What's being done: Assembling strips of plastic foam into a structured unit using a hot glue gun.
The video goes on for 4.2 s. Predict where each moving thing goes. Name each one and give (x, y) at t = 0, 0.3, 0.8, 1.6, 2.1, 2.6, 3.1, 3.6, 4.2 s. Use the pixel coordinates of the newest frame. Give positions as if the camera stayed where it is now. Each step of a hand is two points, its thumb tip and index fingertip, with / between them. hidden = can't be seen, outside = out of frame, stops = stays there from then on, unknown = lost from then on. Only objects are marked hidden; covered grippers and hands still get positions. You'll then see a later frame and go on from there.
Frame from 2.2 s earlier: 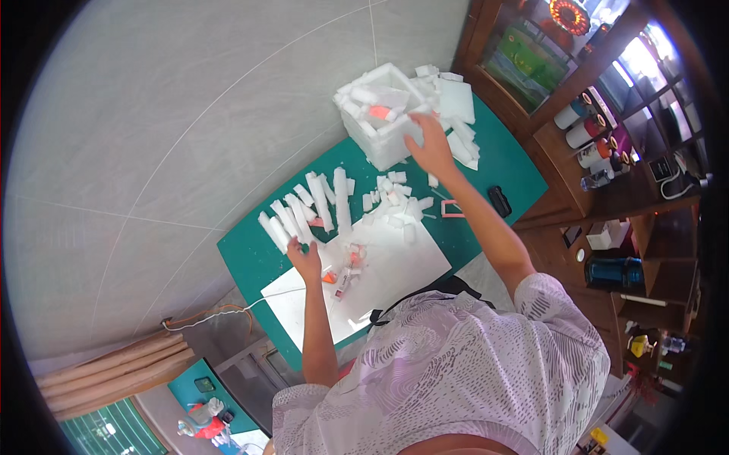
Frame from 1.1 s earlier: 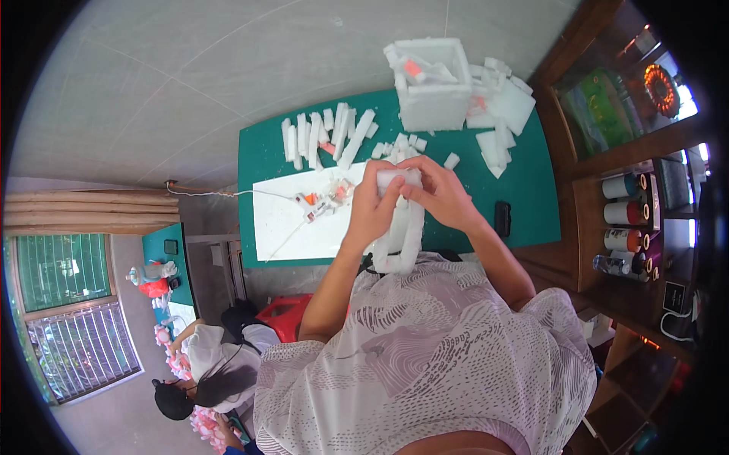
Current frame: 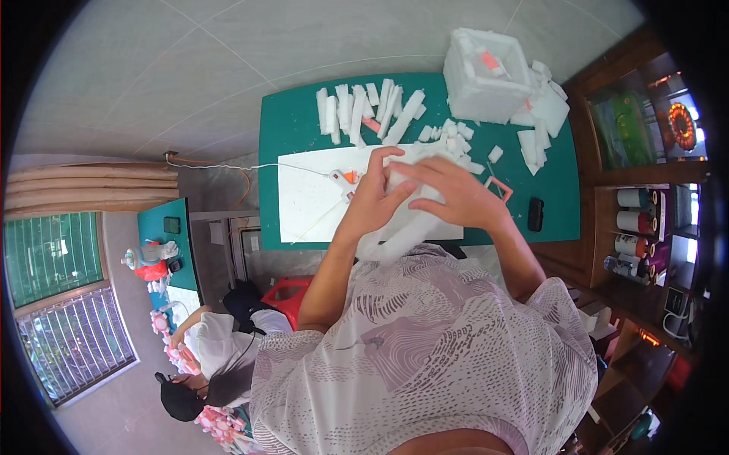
white foam frame: (399, 222) (353, 252) (347, 204) (454, 176) (472, 187) (463, 201) (469, 184) (472, 186) (523, 195)
left hand: (413, 187)/(403, 157) (369, 236)/(375, 191) (308, 169)/(309, 164) (453, 210)/(454, 212) (464, 227)/(463, 234) (453, 248)/(450, 247) (442, 234)/(438, 223) (429, 236)/(431, 221) (469, 246)/(483, 229)
right hand: (419, 202)/(404, 163) (442, 193)/(425, 168) (424, 195)/(418, 165) (469, 218)/(461, 208) (489, 238)/(475, 239) (493, 251)/(477, 242) (448, 218)/(445, 197) (450, 215)/(446, 203) (502, 218)/(499, 209)

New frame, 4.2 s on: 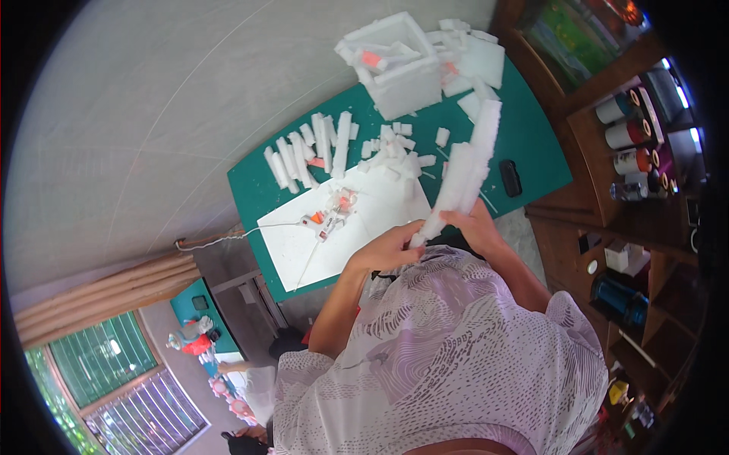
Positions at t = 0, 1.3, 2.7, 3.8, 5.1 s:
white foam frame: (465, 176) (501, 169) (493, 155) (407, 157) hidden
left hand: (422, 252)/(435, 229) (474, 263)/(481, 257) (406, 197)/(399, 170) (373, 233)/(374, 218) (389, 238)/(386, 230)
right hand: (444, 213)/(441, 203) (494, 213)/(481, 198) (485, 184)/(486, 175) (405, 195)/(417, 184) (378, 67)/(380, 50)

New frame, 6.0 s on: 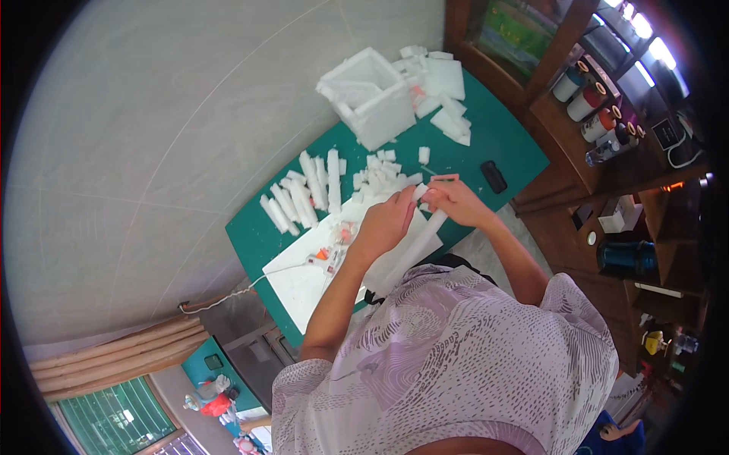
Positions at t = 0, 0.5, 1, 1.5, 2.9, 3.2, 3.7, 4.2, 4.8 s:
white foam frame with pink patch: (408, 245) (373, 255) (292, 256) (306, 234) (308, 246) (306, 250) (288, 198) hidden hidden
white foam frame: hidden hidden hidden hidden (339, 94) (339, 94) (339, 94) (333, 88) (365, 249)
small white foam block: hidden hidden hidden (352, 234) (412, 180) (395, 188) hidden hidden hidden
left hand: (413, 206)/(412, 189) (383, 243)/(371, 216) (294, 245)/(289, 237) (289, 226)/(298, 217) (333, 241)/(332, 240) (327, 248)/(322, 248) (301, 210)/(286, 209) (328, 266)/(320, 260) (362, 231)/(343, 215)
right hand: (428, 199)/(428, 203) (392, 172)/(389, 181) (413, 141)/(423, 121) (340, 245)/(343, 235) (404, 195)/(408, 171) (394, 200)/(395, 171) (423, 219)/(423, 200) (339, 99)/(336, 80) (363, 228)/(349, 214)

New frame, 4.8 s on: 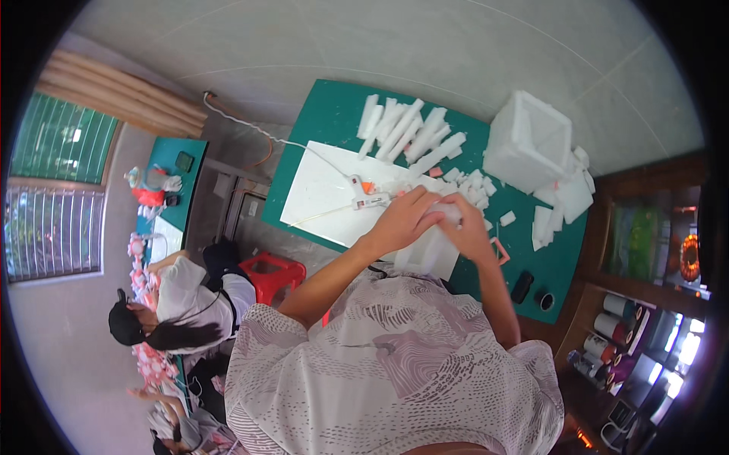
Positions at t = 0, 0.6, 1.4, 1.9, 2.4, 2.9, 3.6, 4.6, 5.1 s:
white foam frame: (431, 241) (383, 226) (324, 192) (378, 200) (387, 213) (251, 129) (254, 95) hidden hidden
white foam frame: hidden hidden hidden hidden hidden hidden hidden (516, 120) (554, 132)
left hand: (443, 227)/(446, 201) (386, 216)/(390, 192) (347, 180)/(342, 165) (369, 164)/(358, 154) (404, 216)/(405, 206) (277, 133)/(297, 127) (275, 88)/(286, 91) (421, 206)/(421, 191) (430, 226)/(427, 205)
right hand: (441, 223)/(444, 202) (441, 204)/(439, 201) (572, 264)/(575, 254) (420, 220)/(423, 199) (421, 244)/(423, 243) (447, 219)/(442, 211) (413, 220)/(415, 211) (513, 122)/(524, 120) (554, 147)/(558, 126)

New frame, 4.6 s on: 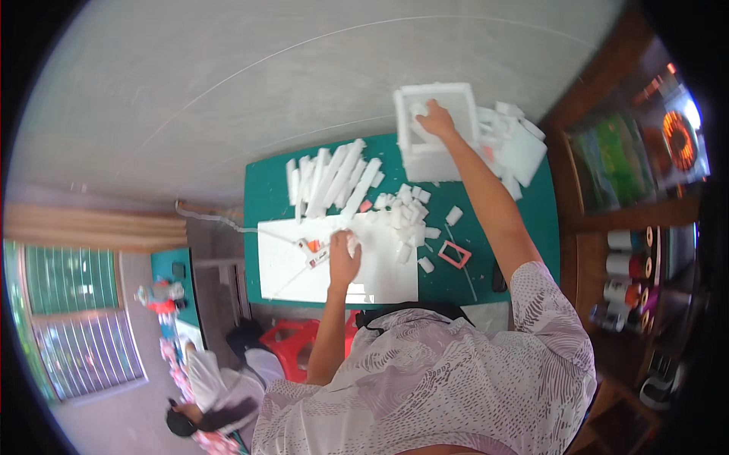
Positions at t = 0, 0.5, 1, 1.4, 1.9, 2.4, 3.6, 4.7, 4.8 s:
white foam frame: (421, 114) (437, 114) (386, 303) (346, 294) (262, 268) (287, 243) hidden hidden hidden
small white foam frame: hidden hidden hidden hidden hidden hidden (486, 154) (368, 282) (344, 289)
left hand: (358, 245)/(351, 232) (357, 265)/(345, 249) (385, 275)/(389, 256) (355, 296)/(352, 260) (254, 253)/(249, 240) (262, 229)/(267, 227) (362, 207)/(359, 193) (368, 302)/(364, 260) (348, 304)/(347, 266)
right hand: (418, 118)/(431, 107) (443, 129)/(440, 104) (400, 279)/(405, 271) (356, 267)/(359, 266) (385, 243)/(385, 228) (288, 251)/(295, 239) (484, 164)/(485, 152) (382, 275)/(375, 261) (355, 279)/(348, 273)

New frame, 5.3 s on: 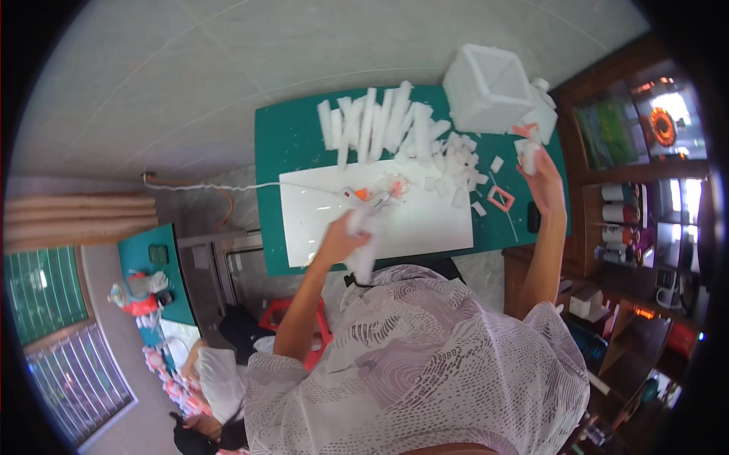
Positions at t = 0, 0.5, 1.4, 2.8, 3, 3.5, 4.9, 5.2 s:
small white foam frame: (363, 241) (386, 189) (417, 172) hidden hidden hidden hidden hidden
small pink foam frame: (525, 131) (525, 131) (525, 131) (515, 130) (519, 165) (460, 205) (393, 185) (301, 171)
left hand: (369, 234)/(366, 214) (373, 178)/(372, 175) (398, 163)/(396, 162) (444, 215)/(441, 199) (489, 202)/(502, 176) (441, 213)/(439, 192) (367, 161)/(371, 169) (311, 142)/(324, 143)
right hand: (527, 157)/(516, 147) (401, 204)/(398, 182) (440, 195)/(429, 183) (524, 136)/(528, 136) (504, 176)/(507, 165) (514, 199)/(514, 196) (396, 202)/(397, 198) (441, 211)/(441, 207)

